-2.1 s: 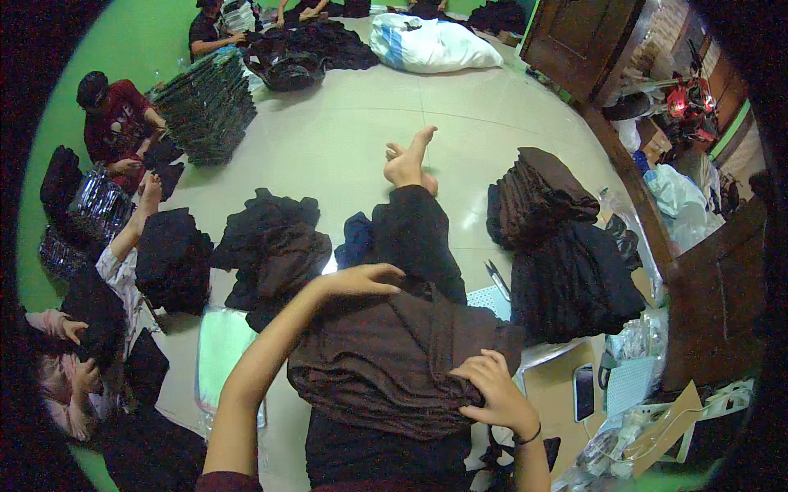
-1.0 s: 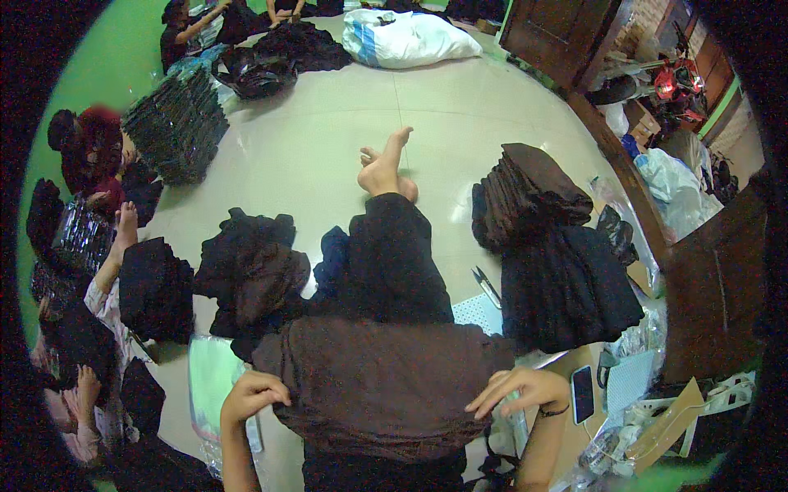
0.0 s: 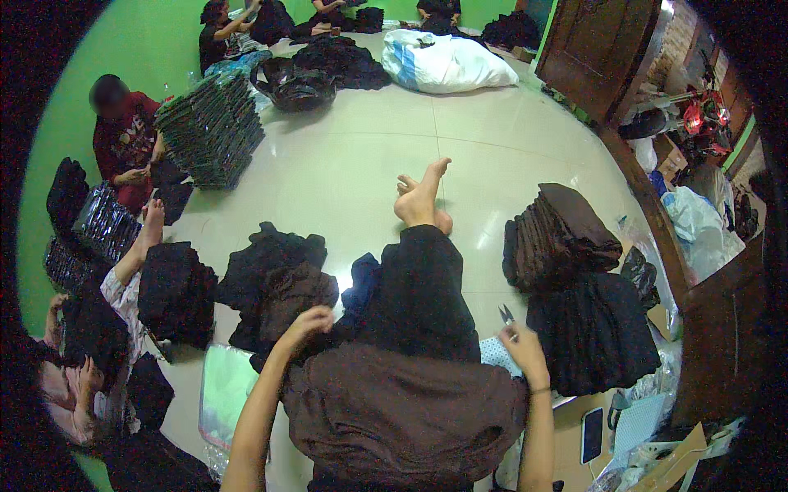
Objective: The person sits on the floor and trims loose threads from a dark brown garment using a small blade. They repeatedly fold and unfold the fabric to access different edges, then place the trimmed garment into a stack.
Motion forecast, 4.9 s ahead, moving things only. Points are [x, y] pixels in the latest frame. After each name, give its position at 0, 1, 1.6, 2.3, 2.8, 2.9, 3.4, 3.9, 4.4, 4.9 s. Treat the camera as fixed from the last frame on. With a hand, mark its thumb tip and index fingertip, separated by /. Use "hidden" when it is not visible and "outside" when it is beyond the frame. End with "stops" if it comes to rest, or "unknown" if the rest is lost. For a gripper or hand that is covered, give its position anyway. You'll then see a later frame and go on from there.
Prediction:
black thread snips: [510, 323] [500, 298] [501, 330] [510, 435] [535, 451] [542, 449] [499, 474] outside [494, 474] [470, 456]
left hand: [332, 326]/[334, 318] [433, 257]/[418, 262] [360, 241]/[354, 246] [314, 436]/[326, 417] [470, 461]/[492, 444] [463, 470]/[484, 457] outside [462, 467]/[463, 461] [423, 449]/[424, 449] [415, 448]/[420, 450]
right hand: [499, 336]/[505, 337] [492, 304]/[499, 307] [492, 337]/[496, 339] [477, 449]/[487, 415] [501, 444]/[511, 431] [509, 445]/[513, 440] [473, 467]/[471, 468] [454, 485]/[457, 488] [461, 473]/[486, 449] [457, 463]/[478, 447]

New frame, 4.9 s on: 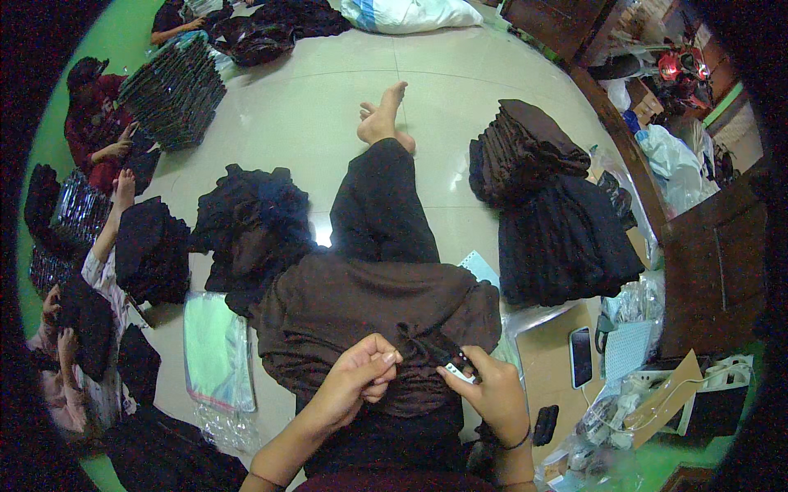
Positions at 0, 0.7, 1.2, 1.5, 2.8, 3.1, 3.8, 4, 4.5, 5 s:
black thread snips: [451, 360] [450, 360] [451, 377] [442, 375] [447, 331] [465, 336] [474, 352] [474, 355] [456, 388] [447, 384]
left hand: [391, 354]/[397, 358] [406, 365]/[406, 372] [408, 387]/[403, 392] [407, 386]/[400, 393] [279, 428]/[272, 423] [410, 372]/[404, 355] [398, 378]/[409, 360] [395, 382]/[407, 367] [404, 398]/[411, 387] [395, 402]/[409, 388]
right hand: [440, 374]/[460, 355] [438, 370]/[455, 356] [444, 393]/[460, 376] [440, 392]/[455, 373] [435, 341]/[443, 316] [443, 344]/[453, 326] [451, 354]/[462, 337] [452, 366]/[470, 350] [457, 400]/[474, 387] [449, 396]/[464, 383]

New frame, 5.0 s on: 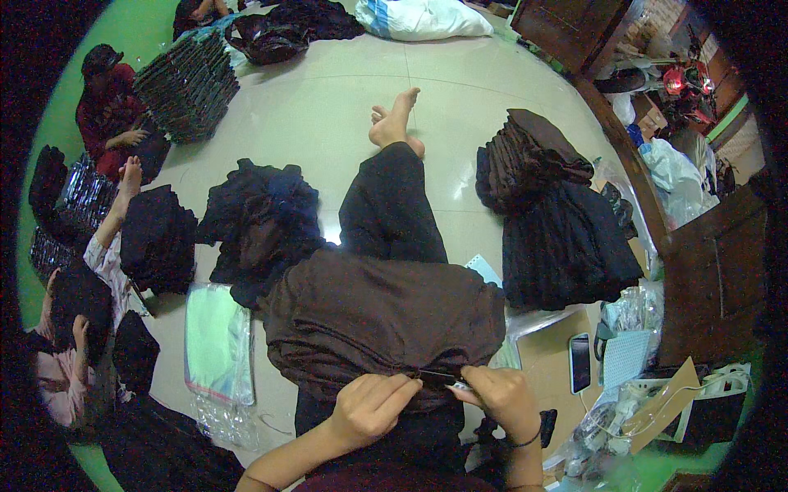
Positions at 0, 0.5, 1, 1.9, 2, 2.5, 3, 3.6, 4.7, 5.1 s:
dark brown garment: [384, 320] [383, 320] [379, 321] [380, 323] [379, 322] [383, 316] [382, 314] [373, 322] [359, 319] [362, 320]
black thread snips: [451, 380] [459, 380] [488, 347] [525, 340] [527, 340] [540, 325] [518, 282] [463, 319] [301, 368] [308, 396]
left hand: [400, 395]/[415, 381] [394, 402]/[410, 390] [284, 432]/[288, 424] [363, 412]/[366, 401] [331, 364]/[329, 352] [310, 305]/[313, 293] [312, 295]/[308, 276] [325, 326]/[309, 316] [280, 369]/[279, 353] [300, 352]/[310, 363]
right hand: [452, 392]/[468, 379] [455, 395]/[472, 379] [466, 353]/[487, 326] [505, 348]/[512, 337] [507, 346]/[515, 340] [514, 325]/[515, 320] [494, 294]/[498, 291] [437, 325]/[456, 302] [310, 366]/[295, 348] [321, 385]/[304, 368]

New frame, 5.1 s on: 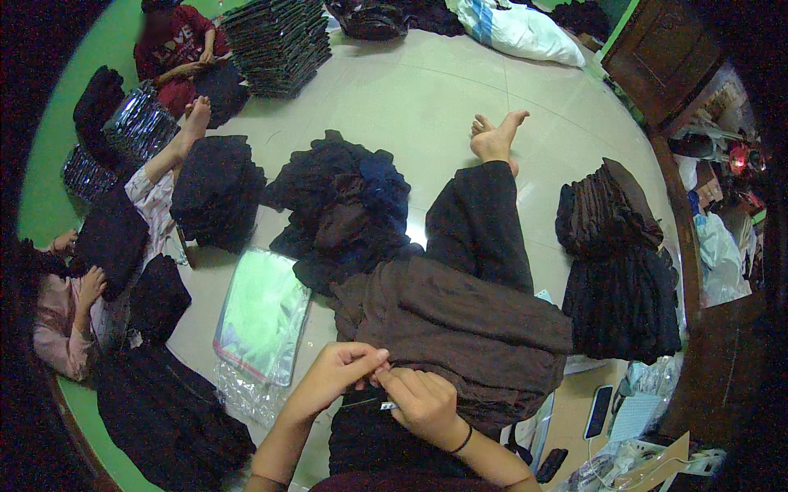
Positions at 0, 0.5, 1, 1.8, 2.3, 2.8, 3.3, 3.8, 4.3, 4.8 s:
black thread snips: [376, 401] [405, 420] [436, 391] [401, 358] [426, 360] [421, 380] [414, 376] [410, 364] [413, 371] [410, 373]
left hand: [381, 357]/[385, 368] [377, 359]/[382, 363] [346, 346]/[350, 354] [362, 354]/[365, 357] [384, 357]/[373, 348] [373, 375]/[370, 369] [375, 376]/[372, 370] [371, 373]/[369, 370] [359, 375]/[358, 374] [360, 377]/[361, 373]
right hand: [390, 391]/[381, 373] [399, 414]/[389, 386] [416, 399]/[432, 373] [403, 374]/[427, 365] [427, 375]/[447, 362] [424, 395]/[442, 379] [416, 392]/[436, 379] [415, 379]/[435, 369] [417, 386]/[437, 375] [414, 386]/[433, 376]

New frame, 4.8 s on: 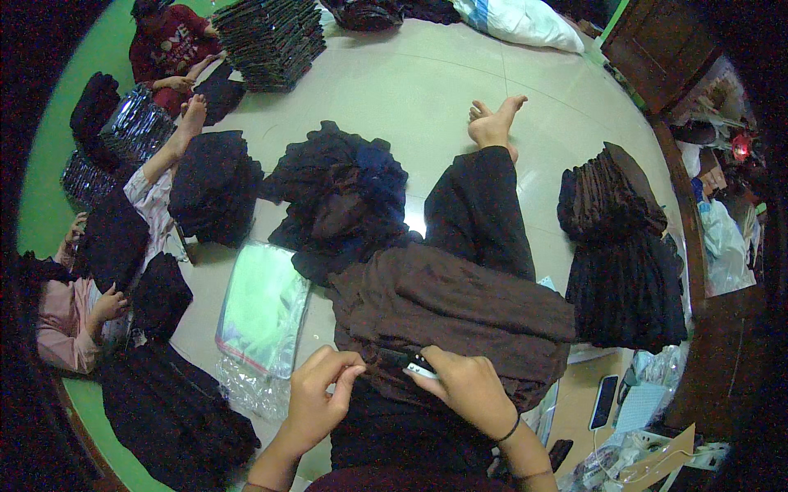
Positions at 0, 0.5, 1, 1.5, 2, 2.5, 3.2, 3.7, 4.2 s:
dark brown garment: [447, 323] [447, 326] [447, 326] [456, 329] [466, 323] [463, 325] [478, 321] [465, 329] [468, 331]
black thread snips: [409, 363] [501, 359] [575, 380] [586, 350] [592, 331] [570, 317] [528, 374] [552, 387] [518, 414]
left hand: [357, 368]/[357, 364] [312, 413]/[318, 408] [338, 323]/[332, 315] [368, 297]/[372, 283] [396, 287]/[399, 266] [411, 272]/[396, 254] [423, 339]/[424, 316] [464, 422]/[465, 412] [466, 424]/[473, 410]
right hand: [412, 376]/[432, 366] [482, 367]/[497, 349] [558, 383]/[559, 362] [561, 355]/[563, 347] [563, 333]/[572, 324] [555, 314]/[568, 308] [510, 388]/[523, 365] [525, 395]/[539, 380] [505, 421]/[526, 411]

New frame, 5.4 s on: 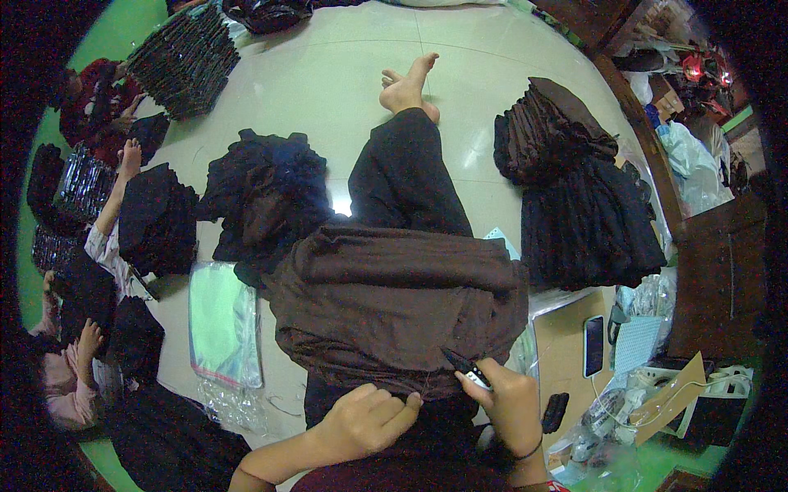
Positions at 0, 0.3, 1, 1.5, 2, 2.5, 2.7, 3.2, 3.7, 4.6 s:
black thread snips: [467, 369] [468, 379] [461, 380] [470, 368] [481, 369] [459, 392] [450, 390] [434, 385] [468, 337] [470, 340]
left hand: [400, 416]/[418, 399] [396, 425]/[412, 410] [380, 435]/[390, 422] [287, 410]/[282, 407] [410, 378]/[417, 358] [392, 392]/[394, 384] [393, 393]/[392, 387] [382, 399]/[381, 395] [394, 398]/[397, 382] [437, 349]/[432, 331]
right hand: [458, 382]/[480, 376] [466, 393]/[488, 385] [461, 392]/[483, 384] [460, 383]/[482, 366] [461, 378]/[485, 361] [447, 399]/[470, 382] [444, 401]/[466, 387] [437, 396]/[457, 386] [454, 348]/[464, 337] [455, 347]/[461, 344]

